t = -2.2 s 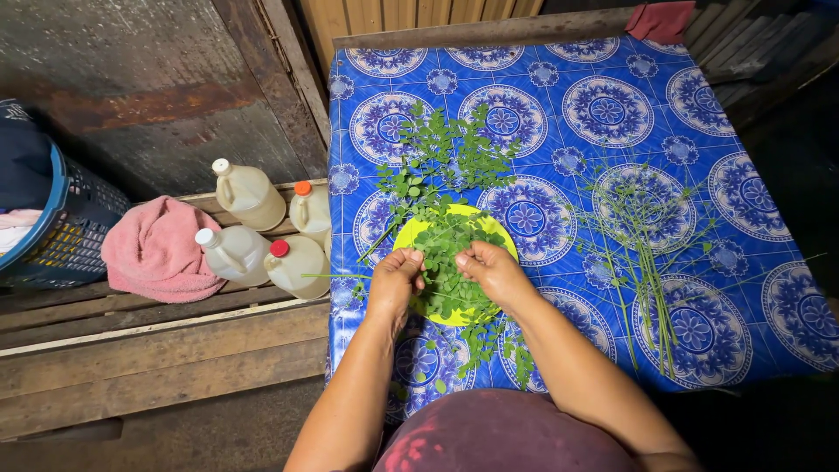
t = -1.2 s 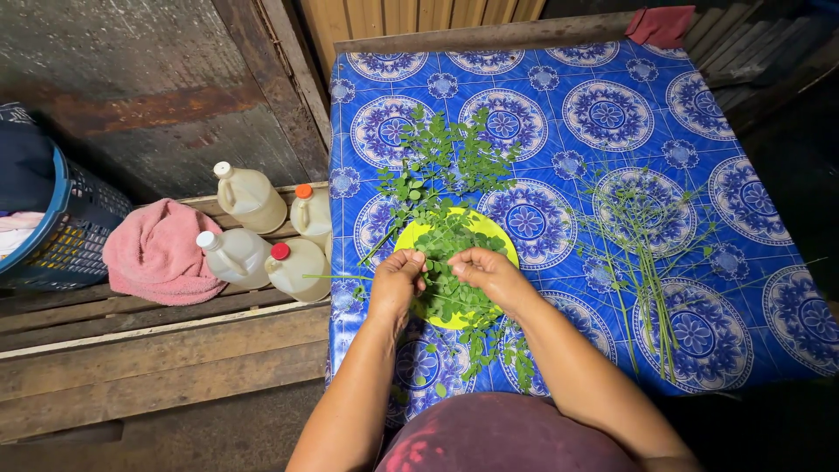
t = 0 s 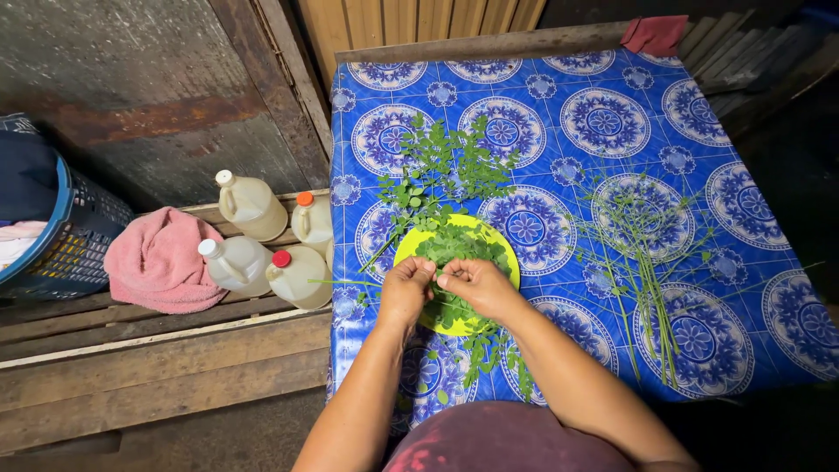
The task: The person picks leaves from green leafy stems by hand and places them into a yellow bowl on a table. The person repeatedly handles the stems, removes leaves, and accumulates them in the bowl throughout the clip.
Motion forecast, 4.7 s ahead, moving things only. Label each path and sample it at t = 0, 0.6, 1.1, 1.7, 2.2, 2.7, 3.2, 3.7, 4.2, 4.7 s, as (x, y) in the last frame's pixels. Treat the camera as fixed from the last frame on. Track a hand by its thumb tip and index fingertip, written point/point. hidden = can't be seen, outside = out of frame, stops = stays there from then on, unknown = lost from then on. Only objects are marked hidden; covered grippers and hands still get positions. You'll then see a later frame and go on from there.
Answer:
green leafy stem: (433, 291) (441, 289) (451, 281) (445, 282) stops
left hand: (432, 263)/(436, 271) (444, 271)/(442, 272) (461, 270)/(453, 267) (445, 255)/(443, 264) (438, 253)/(435, 265) (436, 255)/(433, 265) (438, 257)/(434, 267) (445, 262)/(442, 272) (437, 255)/(434, 264) (439, 257)/(436, 265)
right hand: (443, 282)/(444, 282) (476, 250)/(470, 250) (478, 256)/(469, 254) (468, 274)/(462, 266) (471, 276)/(465, 270) (474, 270)/(469, 271) (470, 266)/(465, 268) (466, 265)/(461, 262) (472, 267)/(466, 268) (462, 274)/(466, 272)

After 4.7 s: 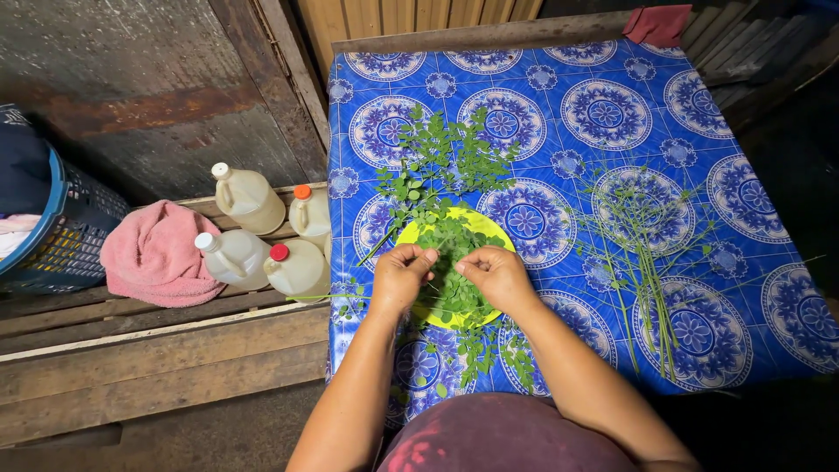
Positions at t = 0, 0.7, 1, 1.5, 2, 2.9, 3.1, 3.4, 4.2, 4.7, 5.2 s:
green leafy stem: (439, 278) (448, 287) (450, 290) (448, 287) (447, 285) (449, 288) (450, 288) (450, 288) (454, 288) (458, 283) (450, 275)
left hand: (435, 252)/(432, 260) (451, 281)/(446, 279) (454, 288)/(449, 286) (449, 283)/(445, 281) (448, 281)/(444, 279) (451, 285)/(447, 284) (451, 285)/(447, 283) (451, 286)/(449, 283) (455, 281)/(447, 270) (463, 276)/(460, 275) (450, 268)/(449, 270)
right hand: (459, 268)/(463, 267) (473, 250)/(465, 253) (472, 251)/(466, 255) (470, 259)/(465, 262) (470, 255)/(466, 258) (470, 252)/(461, 253) (468, 258)/(458, 263) (466, 257)/(460, 260) (479, 261)/(473, 259) (479, 258)/(474, 251) (469, 247)/(465, 236)

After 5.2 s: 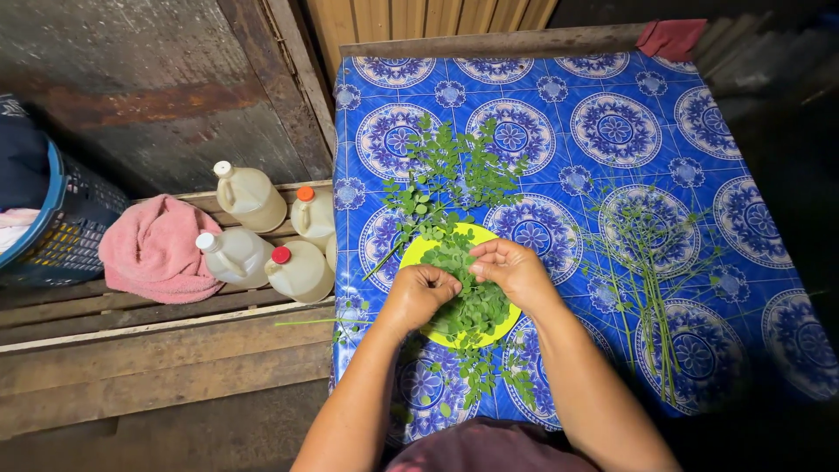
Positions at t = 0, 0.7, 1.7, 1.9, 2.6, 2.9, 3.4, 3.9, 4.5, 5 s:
green leafy stem: (455, 295) (444, 300) (455, 307) (447, 303) (436, 299) (434, 297) (433, 293) (437, 291) stops
left hand: (456, 288)/(454, 290) (447, 293)/(444, 291) (456, 297)/(452, 295) (444, 286)/(443, 287) (429, 271)/(433, 275) (425, 267)/(429, 276) (423, 264)/(427, 274) (428, 264)/(432, 272) (432, 265)/(437, 270) (440, 275)/(443, 280)
right hand: (476, 267)/(472, 255) (466, 267)/(463, 253) (472, 283)/(470, 279) (484, 269)/(478, 260) (460, 280)/(457, 282) (455, 284)/(453, 286) (457, 282)/(452, 274) (458, 274)/(456, 273) (455, 276)/(452, 273) (468, 265)/(462, 266)

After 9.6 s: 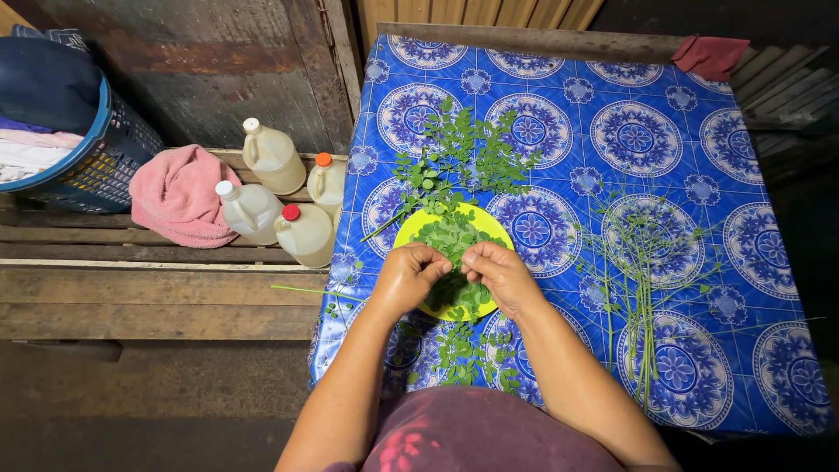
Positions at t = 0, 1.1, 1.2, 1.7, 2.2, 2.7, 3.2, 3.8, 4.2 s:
green leafy stem: (446, 277) (433, 270) (432, 270) (428, 269) (414, 300) (401, 296) (396, 313) (387, 261) (419, 265)
left hand: (448, 266)/(443, 265) (433, 255)/(430, 255) (431, 253)/(429, 254) (426, 249)/(424, 251) (409, 239)/(404, 221) (400, 304)/(400, 287) (397, 316)/(400, 312) (397, 248)/(400, 261) (414, 253)/(429, 269)
right hand: (469, 255)/(463, 259) (482, 249)/(479, 255) (483, 248)/(479, 254) (484, 246)/(478, 252) (465, 260)/(468, 254) (453, 278)/(450, 268) (449, 270)/(447, 261) (483, 265)/(488, 251) (472, 280)/(466, 274)

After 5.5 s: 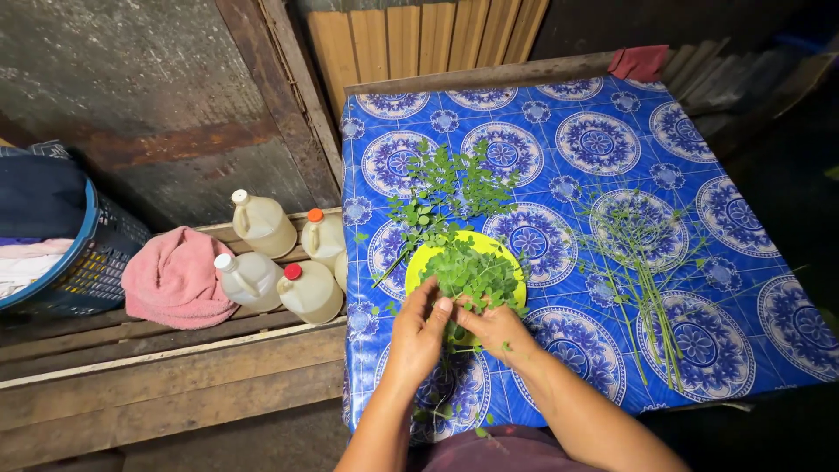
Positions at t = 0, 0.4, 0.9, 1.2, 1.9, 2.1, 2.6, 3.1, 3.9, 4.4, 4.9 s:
green leafy stem: (448, 315) (453, 299) (434, 284) (428, 282) (418, 288) (414, 286) (408, 284) (423, 283) (445, 289) (439, 285) (429, 281)
left hand: (446, 298)/(435, 276) (449, 293)/(460, 292) (431, 276)/(436, 280) (422, 277)/(427, 279) (411, 279)/(417, 280) (407, 279)/(414, 281) (400, 275)/(406, 275) (418, 276)/(423, 278) (440, 280)/(446, 284) (433, 276)/(438, 280) (419, 270)/(428, 271)
right hand: (457, 307)/(450, 297) (460, 309)/(458, 289) (471, 299)/(463, 284) (504, 288)/(484, 281) (488, 293)/(477, 286) (485, 287)/(477, 281) (478, 292)/(475, 293) (479, 287)/(474, 288) (486, 279)/(473, 274) (492, 270)/(484, 274) (485, 300)/(471, 279)

